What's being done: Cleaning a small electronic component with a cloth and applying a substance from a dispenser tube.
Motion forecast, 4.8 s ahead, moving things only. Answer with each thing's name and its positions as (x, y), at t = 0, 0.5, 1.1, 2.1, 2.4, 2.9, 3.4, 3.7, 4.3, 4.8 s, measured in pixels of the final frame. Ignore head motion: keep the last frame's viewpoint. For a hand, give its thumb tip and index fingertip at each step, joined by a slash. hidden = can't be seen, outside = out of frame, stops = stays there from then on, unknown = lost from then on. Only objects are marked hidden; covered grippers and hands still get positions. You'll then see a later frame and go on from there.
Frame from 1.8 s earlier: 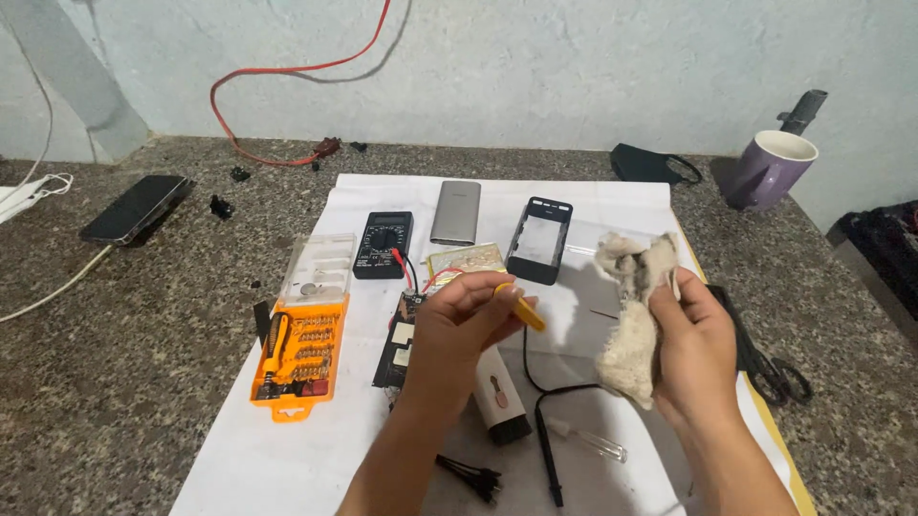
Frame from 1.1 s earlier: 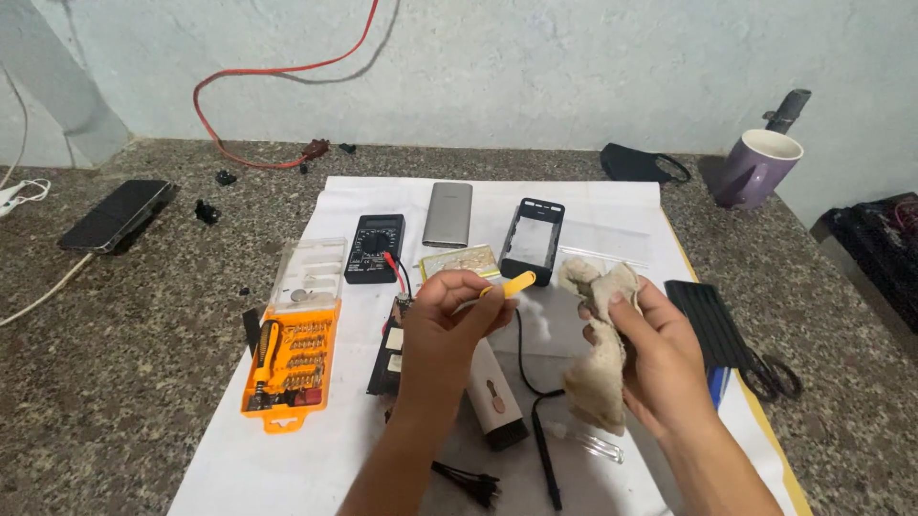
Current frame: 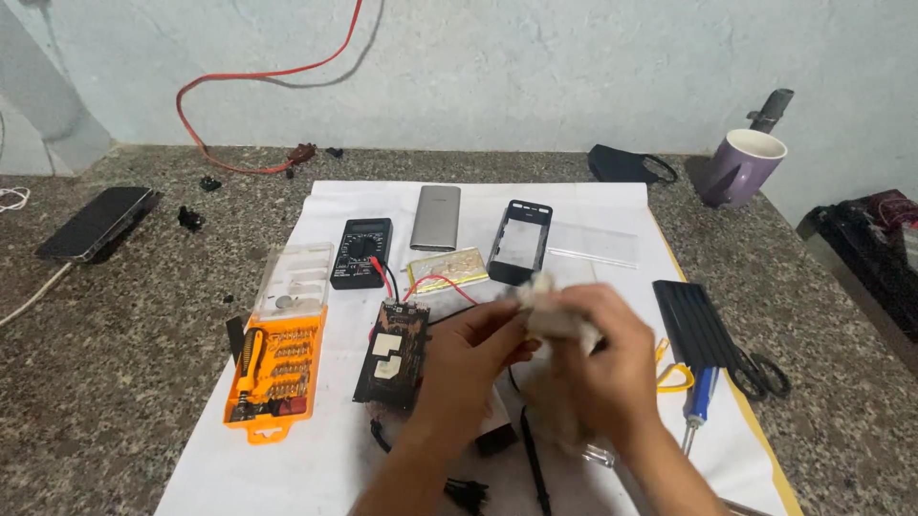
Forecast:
beige cleaning cloth: (559, 333) (573, 329) (570, 331) (578, 337) (587, 344) (612, 322) (596, 341) (572, 339) (650, 332) (853, 396)
yellow component with round black end: (528, 341) (535, 289) (524, 314) hidden hidden (549, 310) (515, 302) (516, 317) (406, 296) (405, 343)
left hand: (527, 322)/(527, 305) (523, 315)/(521, 301) (518, 311)/(517, 303) (555, 340)/(559, 343) (540, 325)/(552, 310) (536, 326)/(555, 296) (513, 304)/(512, 304) (546, 318)/(529, 296) (413, 295)/(405, 284) (387, 337)/(391, 342)
right hand: (555, 323)/(550, 305) (582, 317)/(559, 314) (572, 326)/(563, 304) (579, 325)/(560, 307) (576, 318)/(583, 309) (631, 288)/(638, 276) (608, 305)/(615, 288) (554, 325)/(560, 312) (689, 309)/(684, 270) (888, 284)/(893, 294)

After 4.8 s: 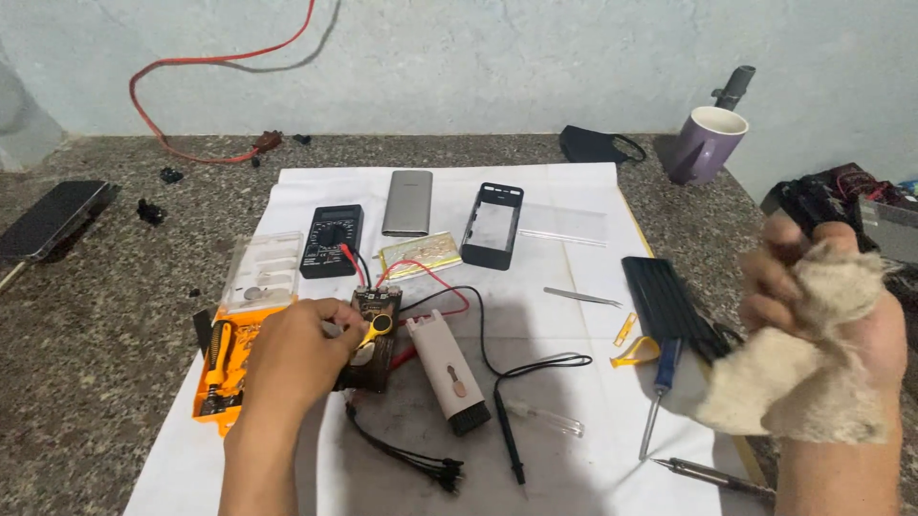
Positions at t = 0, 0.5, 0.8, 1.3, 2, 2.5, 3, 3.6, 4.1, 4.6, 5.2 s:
beige cleaning cloth: (796, 358) (612, 380) stops
yellow component with round black end: (372, 331) (353, 340) stops
yellow loop strap: (637, 353) (637, 353) (628, 356) (585, 317) (420, 282) (366, 242) (407, 251) (451, 261) (448, 265) (462, 269) (474, 275)
clear dispenser tube: (546, 417) (546, 417) (546, 417) (546, 417) (546, 417) (580, 341) (611, 269) (539, 290) (499, 310) (501, 313) (508, 307)
left hand: (359, 328)/(364, 332) (464, 314)/(467, 310) (461, 315)/(466, 310) (511, 334)/(516, 310) (416, 270)/(409, 259) (371, 260)/(363, 252) (413, 272)/(405, 260) (447, 282)/(442, 266) (446, 283)/(444, 275) (461, 285)/(468, 270) (479, 291)/(487, 269)
right hand: (833, 251)/(837, 261) (648, 339)/(625, 317) (631, 352)/(634, 332) (594, 325)/(595, 330) (539, 313)/(547, 312) (466, 349)/(478, 336) (616, 272)/(612, 259) (545, 279)/(550, 275) (501, 307)/(486, 294) (510, 312)/(492, 254) (499, 322)/(509, 265)

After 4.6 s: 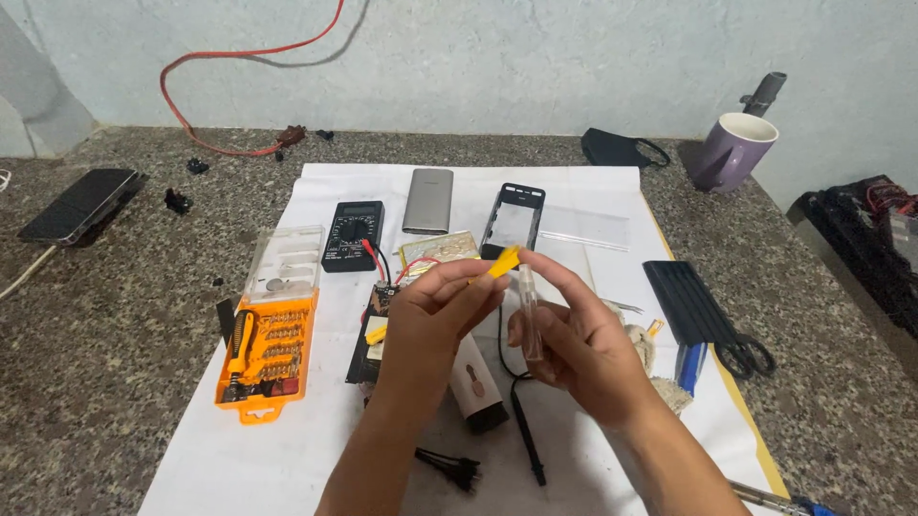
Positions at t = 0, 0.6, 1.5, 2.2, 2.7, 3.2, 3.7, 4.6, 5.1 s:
beige cleaning cloth: (648, 370) (648, 370) (648, 370) (648, 370) (648, 370) (648, 370) (648, 370) (670, 315) (530, 316)
yellow loop strap: (503, 264) (520, 271) (519, 277) (517, 277) (524, 284) (514, 284) (503, 281) (515, 266) (542, 271)
clear dispenser tube: (529, 311) (535, 307) (534, 310) (545, 308) (561, 305) (562, 313) (553, 306) (538, 344) hidden
left hand: (488, 282)/(495, 268) (506, 289)/(513, 268) (512, 303)/(514, 278) (510, 300)/(511, 272) (508, 300)/(514, 278) (490, 295)/(504, 282) (480, 292)/(493, 280) (487, 286)/(502, 267) (527, 310)/(541, 281)
right hand: (537, 311)/(519, 253) (524, 321)/(536, 264) (536, 320)/(525, 274) (545, 317)/(537, 265) (566, 314)/(556, 258) (567, 313)/(551, 267) (565, 326)/(560, 296) (727, 257)/(729, 253) (538, 303)/(534, 282)

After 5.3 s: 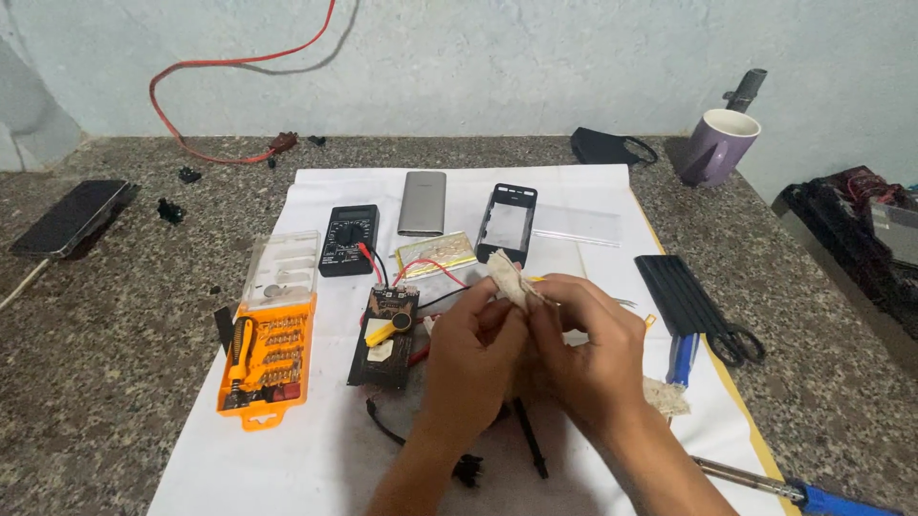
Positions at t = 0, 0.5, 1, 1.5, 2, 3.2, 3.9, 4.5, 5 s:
beige cleaning cloth: (525, 308) (576, 332) (601, 324) (574, 333) (554, 339) (577, 344) (599, 313) (578, 293) (558, 310)
yellow loop strap: (536, 281) (561, 303) (547, 280) (546, 274) (535, 276) (555, 293) (621, 239) (616, 241) (616, 259)
left hand: (526, 311)/(532, 277) (540, 325)/(546, 282) (522, 302)/(529, 275) (519, 300)/(531, 273) (513, 295)/(530, 275) (547, 328)/(556, 321) (579, 353)/(574, 313) (530, 326)/(547, 305) (506, 300)/(519, 328)
right hand: (536, 301)/(531, 296) (588, 273)/(594, 280) (630, 258)/(630, 252) (601, 265)/(597, 264) (567, 314)/(553, 275) (566, 292)/(555, 284) (613, 273)/(613, 247) (625, 268)/(622, 241) (617, 279)/(613, 260)

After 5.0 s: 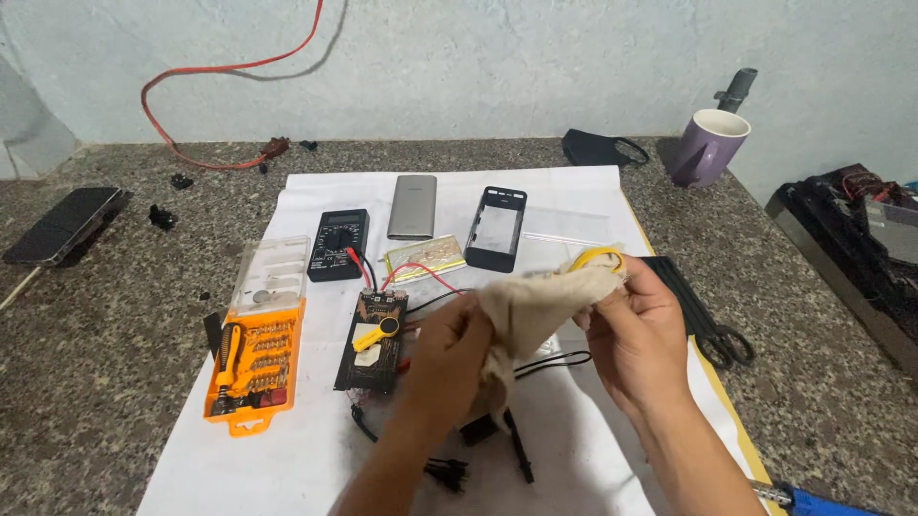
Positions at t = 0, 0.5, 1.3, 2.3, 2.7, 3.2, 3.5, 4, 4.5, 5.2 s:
beige cleaning cloth: (534, 312) (551, 358) (551, 358) (552, 360) (602, 335) (565, 341) (552, 344) (551, 347) (552, 358) (543, 372)
yellow loop strap: (597, 261) (562, 281) (544, 293) (532, 298) (534, 298) (528, 274) (523, 273) (527, 277) (532, 283) (528, 292)
left hand: (488, 302)/(501, 331) (517, 308)/(527, 294) (536, 324)/(547, 343) (518, 318)/(508, 352) (507, 309)/(502, 338) (509, 301)/(514, 307) (515, 304)/(514, 314) (520, 310)/(518, 314) (516, 315)/(517, 308) (508, 319)/(511, 311)
right hand: (598, 281)/(594, 261) (568, 290)/(547, 290) (554, 287)/(529, 299) (556, 294)/(542, 298) (636, 268)/(625, 267) (573, 295)/(564, 298) (563, 295)/(562, 287) (564, 288)/(550, 286) (545, 314)/(533, 285) (539, 324)/(523, 311)

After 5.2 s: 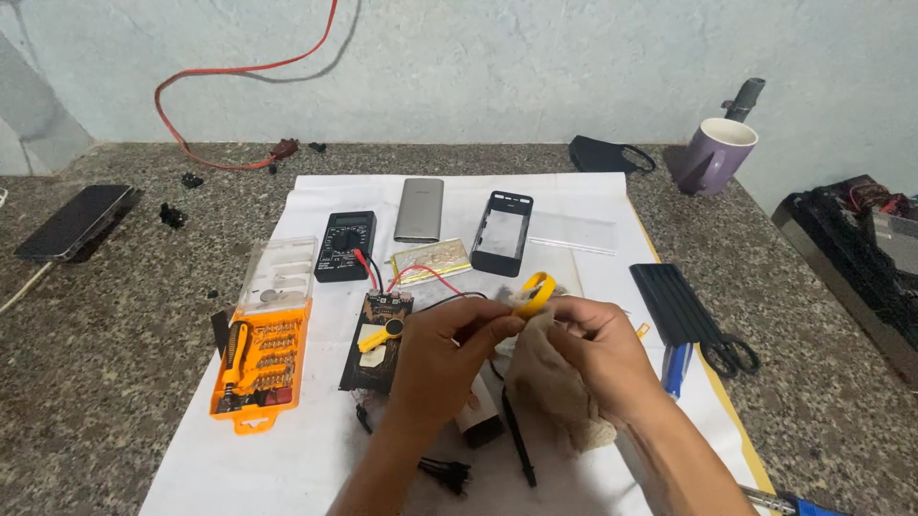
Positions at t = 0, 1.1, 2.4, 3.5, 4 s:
beige cleaning cloth: (548, 376) (538, 367) (533, 366) (547, 373) (609, 326)
left hand: (515, 322)/(518, 313) (524, 325)/(517, 329) (510, 328)/(511, 333) (527, 330)/(520, 339) (519, 323)/(525, 304)
right hand: (544, 328)/(529, 314) (533, 314)/(521, 310) (528, 304)/(518, 322) (544, 290)/(536, 312) (647, 260)/(630, 240)

